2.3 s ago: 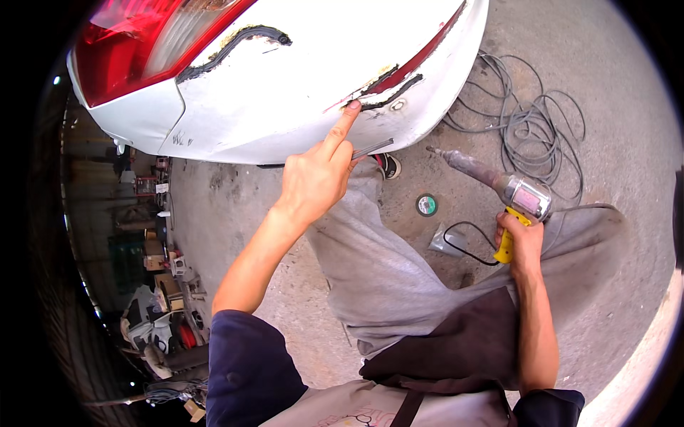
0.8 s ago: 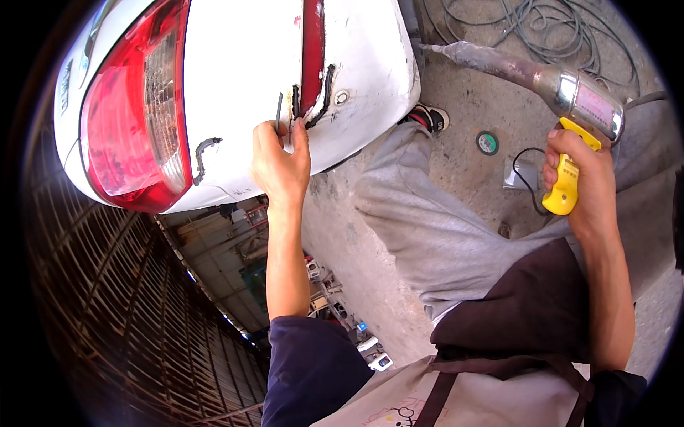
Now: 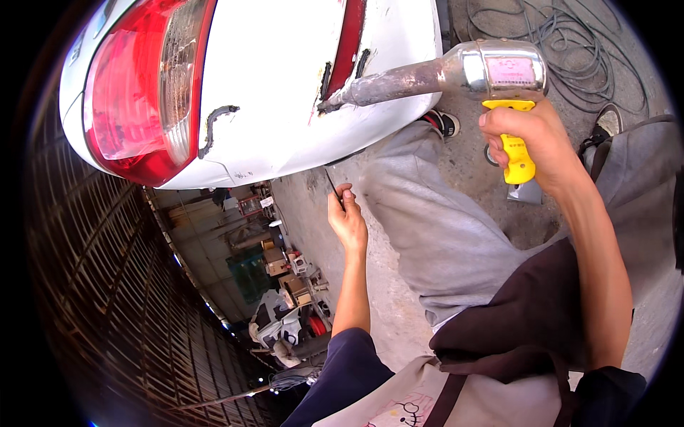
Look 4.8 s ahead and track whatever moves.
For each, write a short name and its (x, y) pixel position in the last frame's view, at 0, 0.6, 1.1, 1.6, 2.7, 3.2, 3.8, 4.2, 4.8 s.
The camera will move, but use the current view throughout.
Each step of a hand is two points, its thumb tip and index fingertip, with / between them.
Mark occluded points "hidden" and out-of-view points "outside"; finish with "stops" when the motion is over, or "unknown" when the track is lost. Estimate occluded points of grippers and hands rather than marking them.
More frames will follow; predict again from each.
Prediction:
hot air welding gun with yellow handle: (481, 73) (482, 67) (476, 67) (476, 65) (480, 64) (484, 65) (478, 63) (558, 46) (590, 59)
thin black plastic welding rod: (335, 189) (359, 214) (359, 214) (359, 215) (361, 217) (361, 216) (361, 217) (306, 157) (292, 104)
left hand: (348, 190)/(351, 188) (369, 210)/(372, 211) (369, 211)/(373, 211) (370, 211)/(373, 212) (370, 213)/(372, 213) (370, 213)/(373, 213) (371, 212)/(373, 213) (329, 146)/(319, 160) (326, 114)/(307, 122)
right hand: (488, 120)/(490, 127) (489, 109)/(496, 118) (482, 109)/(490, 120) (481, 108)/(487, 115) (485, 110)/(489, 115) (488, 112)/(490, 115) (484, 111)/(485, 113) (549, 88)/(543, 89) (573, 88)/(566, 89)

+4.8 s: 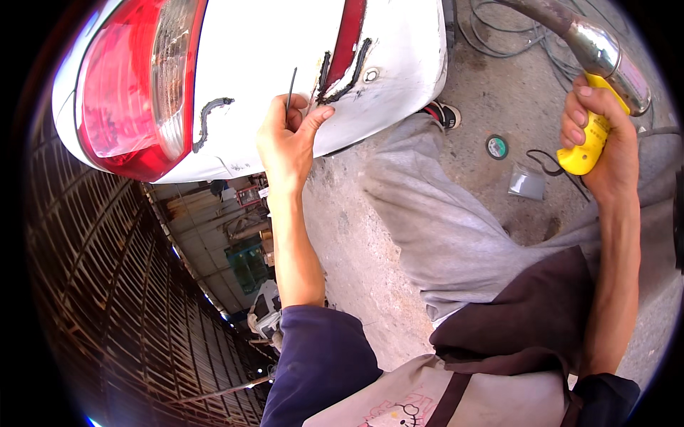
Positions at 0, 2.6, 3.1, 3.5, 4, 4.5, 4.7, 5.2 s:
hot air welding gun with yellow handle: (602, 59) (634, 85) (628, 77) (618, 77) (598, 68) (617, 100) (602, 87) (586, 83)
thin black plastic welding rod: (291, 94) (317, 91) (312, 163) (373, 204) (359, 147) (370, 113) (313, 129) (338, 104)
left hand: (326, 104)/(307, 112) (325, 98)/(303, 121) (318, 164)/(319, 177) (384, 205)/(385, 197) (368, 151)/(381, 153) (375, 109)/(384, 107) (311, 120)/(339, 125) (347, 97)/(344, 103)
right hand: (583, 86)/(575, 86) (613, 90)/(615, 99) (613, 91)/(613, 99) (606, 98)/(608, 103) (579, 87)/(581, 94) (598, 114)/(599, 117) (586, 106)/(589, 109) (572, 104)/(576, 110)

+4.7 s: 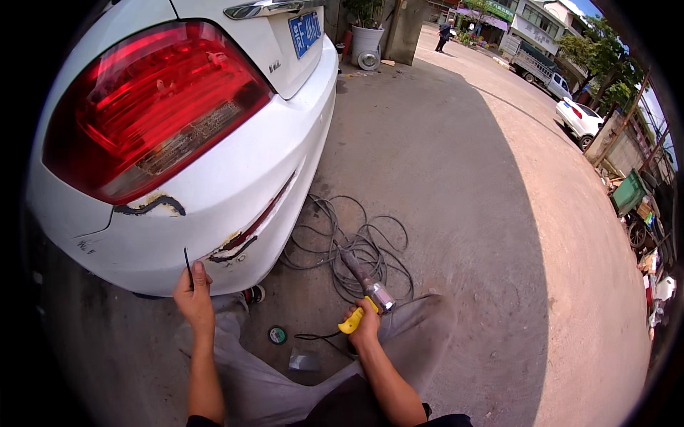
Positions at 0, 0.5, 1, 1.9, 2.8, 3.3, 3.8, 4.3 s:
hot air welding gun with yellow handle: (372, 288) (363, 287) (362, 286) (363, 289) (336, 288) (351, 273) (340, 265) (339, 265)
thin black plastic welding rod: (189, 269) (220, 263) (213, 243) (251, 298) (236, 317) (262, 319) (260, 306) (258, 303)
left hand: (195, 262)/(206, 277) (230, 262)/(222, 265) (222, 253)/(206, 263) (261, 307)/(263, 302) (232, 315)/(239, 322) (261, 317)/(270, 322) (258, 312)/(265, 312) (258, 307)/(263, 304)
right hand: (359, 301)/(360, 302) (351, 299)/(353, 303) (352, 300)/(354, 303) (348, 300)/(348, 303) (329, 308)/(330, 307) (350, 292)/(352, 294) (345, 280)/(345, 287) (342, 281)/(342, 286)

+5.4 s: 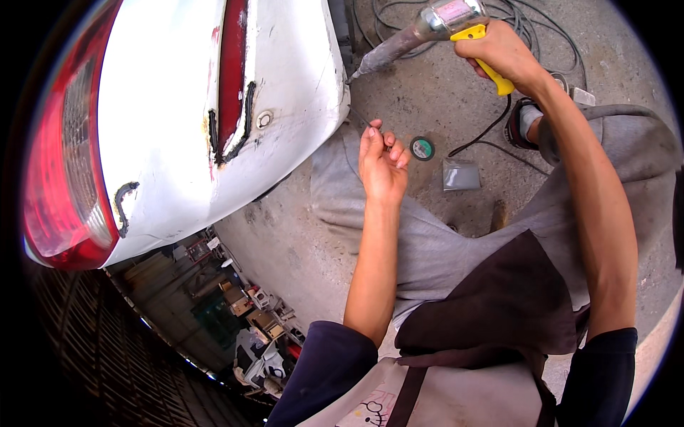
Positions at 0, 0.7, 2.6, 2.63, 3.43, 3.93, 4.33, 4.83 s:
hot air welding gun with yellow handle: (433, 22) (429, 23) (417, 40) (418, 40) (418, 38) (435, 19) (436, 15) (438, 12)
right hand: (458, 50)/(471, 58) (455, 51)/(468, 60) (445, 65)/(458, 71) (446, 65)/(459, 72) (447, 63)/(460, 71) (464, 37)/(474, 46) stops

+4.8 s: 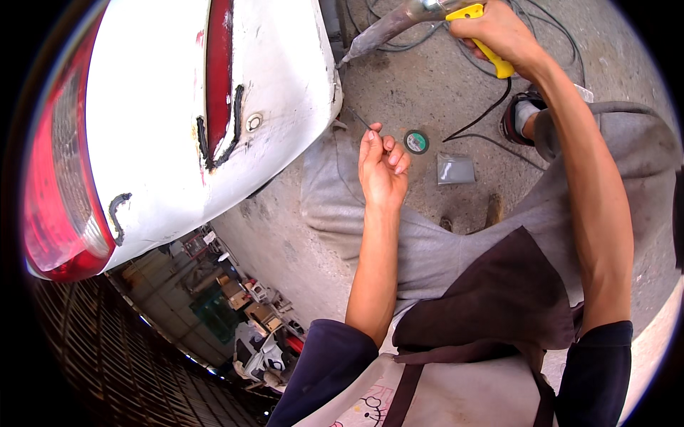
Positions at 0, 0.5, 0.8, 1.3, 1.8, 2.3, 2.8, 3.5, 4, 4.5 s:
hot air welding gun with yellow handle: (433, 7) (430, 10) (425, 11) (422, 13) (424, 15) (427, 14) (427, 13) (412, 25) (445, 15) (467, 21)
thin black plastic welding rod: (366, 124) (364, 127) (364, 126) (363, 127) (363, 128) (362, 129) (362, 128) (361, 119) (361, 113) (371, 93)
right hand: (457, 28)/(470, 37) (454, 30)/(469, 40) (451, 34)/(463, 42) (452, 35)/(464, 44) (451, 36)/(462, 43) (455, 34)/(465, 41) (455, 35)/(466, 40) (440, 47)/(454, 54) (469, 44)/(478, 49) (485, 49)/(495, 54)

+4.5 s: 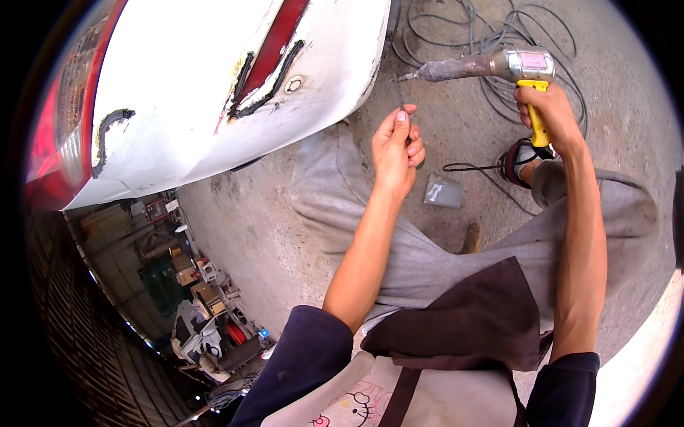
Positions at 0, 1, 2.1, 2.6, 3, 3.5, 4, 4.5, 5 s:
hot air welding gun with yellow handle: (510, 65) (476, 63) (474, 59) (475, 62) (469, 63) stops
thin black plastic welding rod: (401, 99) (383, 121) (378, 117) (375, 114) stops
left hand: (401, 113)/(413, 108) (385, 133)/(393, 128) (379, 126)/(388, 121) (376, 122)/(386, 118) stops
right hand: (517, 94)/(523, 101) (487, 93)/(492, 96) (488, 92)/(494, 99) (489, 93)/(493, 98) (485, 96)/(488, 101) stops

